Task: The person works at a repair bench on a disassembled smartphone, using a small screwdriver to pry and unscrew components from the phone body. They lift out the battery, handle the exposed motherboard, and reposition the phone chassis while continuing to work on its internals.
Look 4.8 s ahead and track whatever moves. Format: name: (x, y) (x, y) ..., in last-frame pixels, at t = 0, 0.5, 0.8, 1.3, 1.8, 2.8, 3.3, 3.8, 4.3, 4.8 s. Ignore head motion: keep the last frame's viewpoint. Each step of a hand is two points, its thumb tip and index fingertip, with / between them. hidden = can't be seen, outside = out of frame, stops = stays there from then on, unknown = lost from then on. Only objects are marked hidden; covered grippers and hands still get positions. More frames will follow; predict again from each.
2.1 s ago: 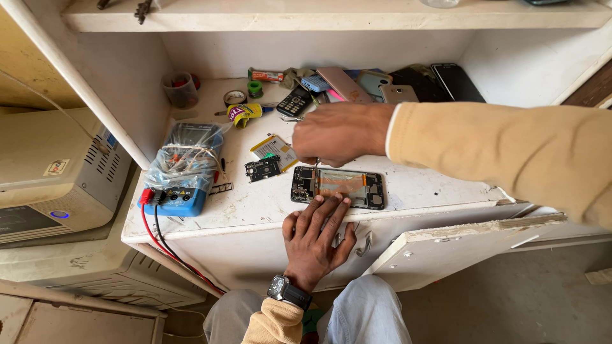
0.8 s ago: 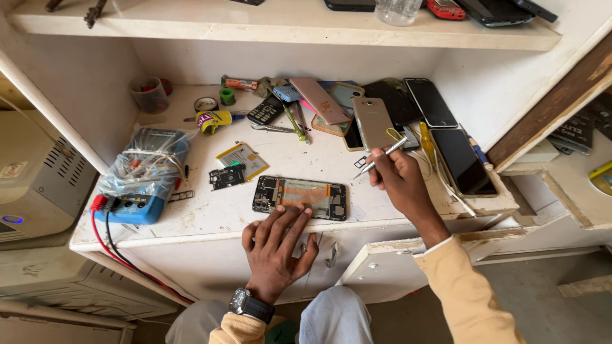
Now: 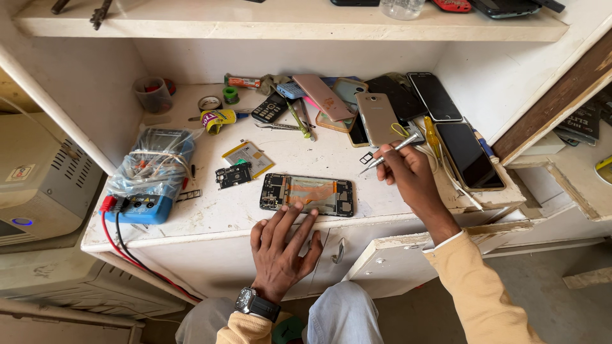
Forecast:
left hand: (315, 234)/(313, 212) (314, 235)/(310, 219) (325, 221)/(322, 211) (348, 185)/(350, 178) (341, 182)/(342, 179) (246, 195)/(237, 190) (257, 222)/(256, 218) stops

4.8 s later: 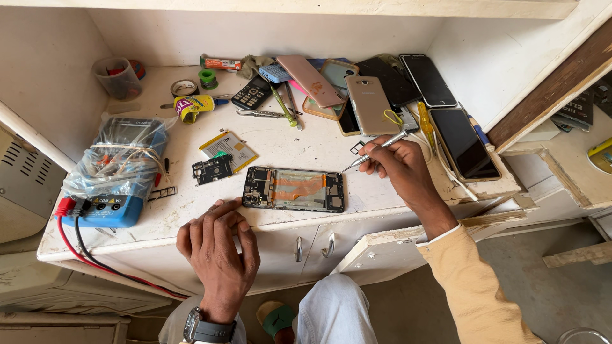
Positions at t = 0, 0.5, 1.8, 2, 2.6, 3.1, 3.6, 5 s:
small silver screwdriver: (375, 152) (374, 151) (375, 151) (375, 152) (375, 151) (378, 150) (376, 149) (356, 141)
right hand: (372, 148)/(363, 155) (373, 147)/(364, 154) (373, 147)/(363, 154) (373, 148)/(363, 154) (367, 152)/(361, 154) (374, 144)/(366, 152) (372, 145)/(363, 152) (351, 155)/(356, 140)

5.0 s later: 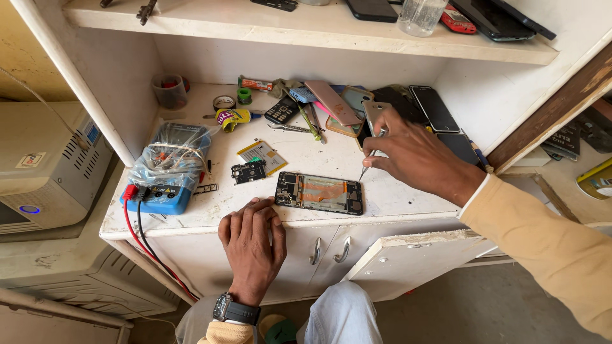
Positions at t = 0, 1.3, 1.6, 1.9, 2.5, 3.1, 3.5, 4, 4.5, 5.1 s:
small silver screwdriver: (372, 155) (369, 162) (368, 166) (372, 164) (374, 164) (371, 162) (373, 162) (370, 164) (367, 163) (385, 163)
left hand: (275, 217)/(272, 210) (267, 225)/(266, 218) (266, 226)/(265, 219) (265, 226)/(262, 220) (262, 227)/(260, 222) (263, 226)/(261, 222) (266, 227)/(265, 221) (266, 226)/(264, 220) (266, 226)/(265, 223) (269, 223)/(269, 219)
right hand: (367, 167)/(372, 155) (368, 172)/(365, 152) (364, 174)/(376, 159) (376, 169)/(378, 157) (374, 160)/(380, 159) (370, 164)/(378, 157) (376, 167)/(378, 156) (369, 170)/(367, 152) (365, 168)/(369, 161) (382, 164)/(385, 163)

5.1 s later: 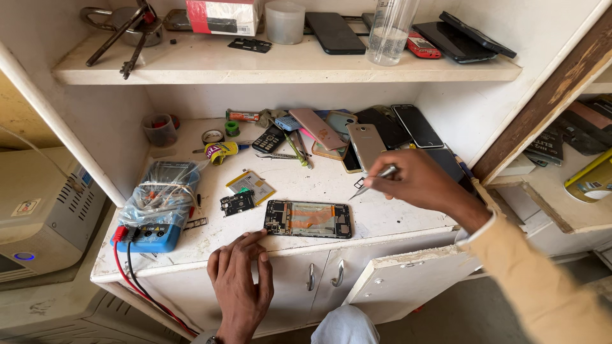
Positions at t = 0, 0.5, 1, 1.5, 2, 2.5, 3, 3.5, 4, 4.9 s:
small silver screwdriver: (373, 183) (363, 165) (351, 188) (350, 187) (349, 189) (351, 189) (350, 188) (351, 187) (354, 184) (352, 193)
left hand: (262, 251)/(262, 248) (304, 196)/(304, 196) (314, 185)/(316, 183) (314, 186)/(315, 184) (315, 188)/(312, 187) (319, 190)/(318, 186) (318, 192)/(316, 184) (286, 181)/(282, 173) (273, 194)/(271, 190) (291, 221)/(292, 205)
right hand: (370, 184)/(373, 182) (379, 174)/(370, 163) (357, 194)/(347, 184) (356, 194)/(347, 184) (356, 197)/(347, 186) (358, 189)/(347, 189) (359, 188)/(348, 187) (360, 187)/(349, 185) (364, 183)/(353, 181) (356, 195)/(349, 190)

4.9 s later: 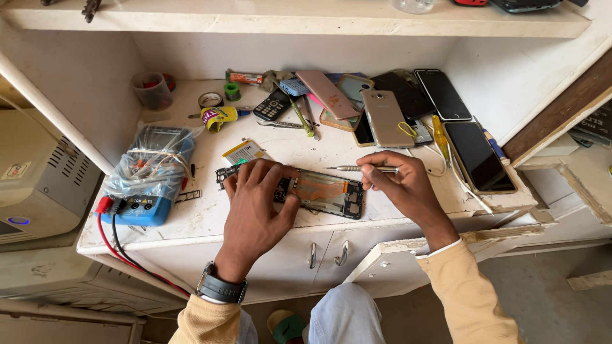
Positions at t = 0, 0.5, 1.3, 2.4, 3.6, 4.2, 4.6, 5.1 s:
left hand: (293, 198)/(295, 180) (297, 188)/(298, 184) (322, 156)/(328, 153) (318, 164)/(295, 148) (320, 166)/(291, 161) (318, 165)/(291, 156) (318, 162)/(298, 155) (321, 165)/(304, 158)
right hand: (367, 172)/(358, 166) (362, 174)/(355, 169) (370, 169)/(364, 155) (369, 172)/(361, 161) (367, 170)/(356, 166) (366, 171)/(358, 165) (359, 184)/(352, 168) (361, 183)/(351, 169)

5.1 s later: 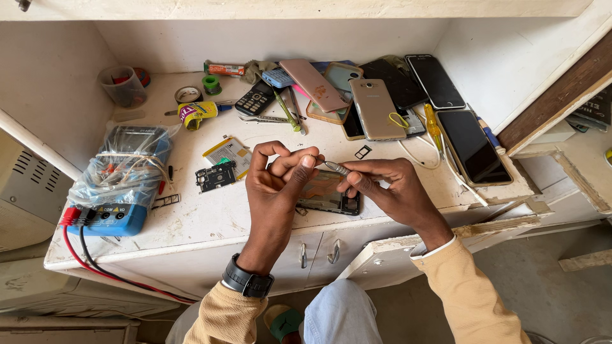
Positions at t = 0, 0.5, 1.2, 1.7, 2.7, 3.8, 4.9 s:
small silver screwdriver: (346, 172) (348, 173) (349, 176) (349, 174) (350, 173) (321, 163) (293, 155)
left hand: (308, 163)/(291, 155) (309, 164)/(289, 153) (310, 167)/(293, 157) (312, 166)/(292, 154) (315, 168)/(293, 152) (274, 232)/(269, 216) unknown
right hand: (352, 179)/(341, 165) (352, 178)/(340, 166) (347, 189)/(344, 169) (347, 185)/(344, 166) (348, 184)/(345, 165) (328, 168)/(319, 159) (316, 169)/(286, 165)

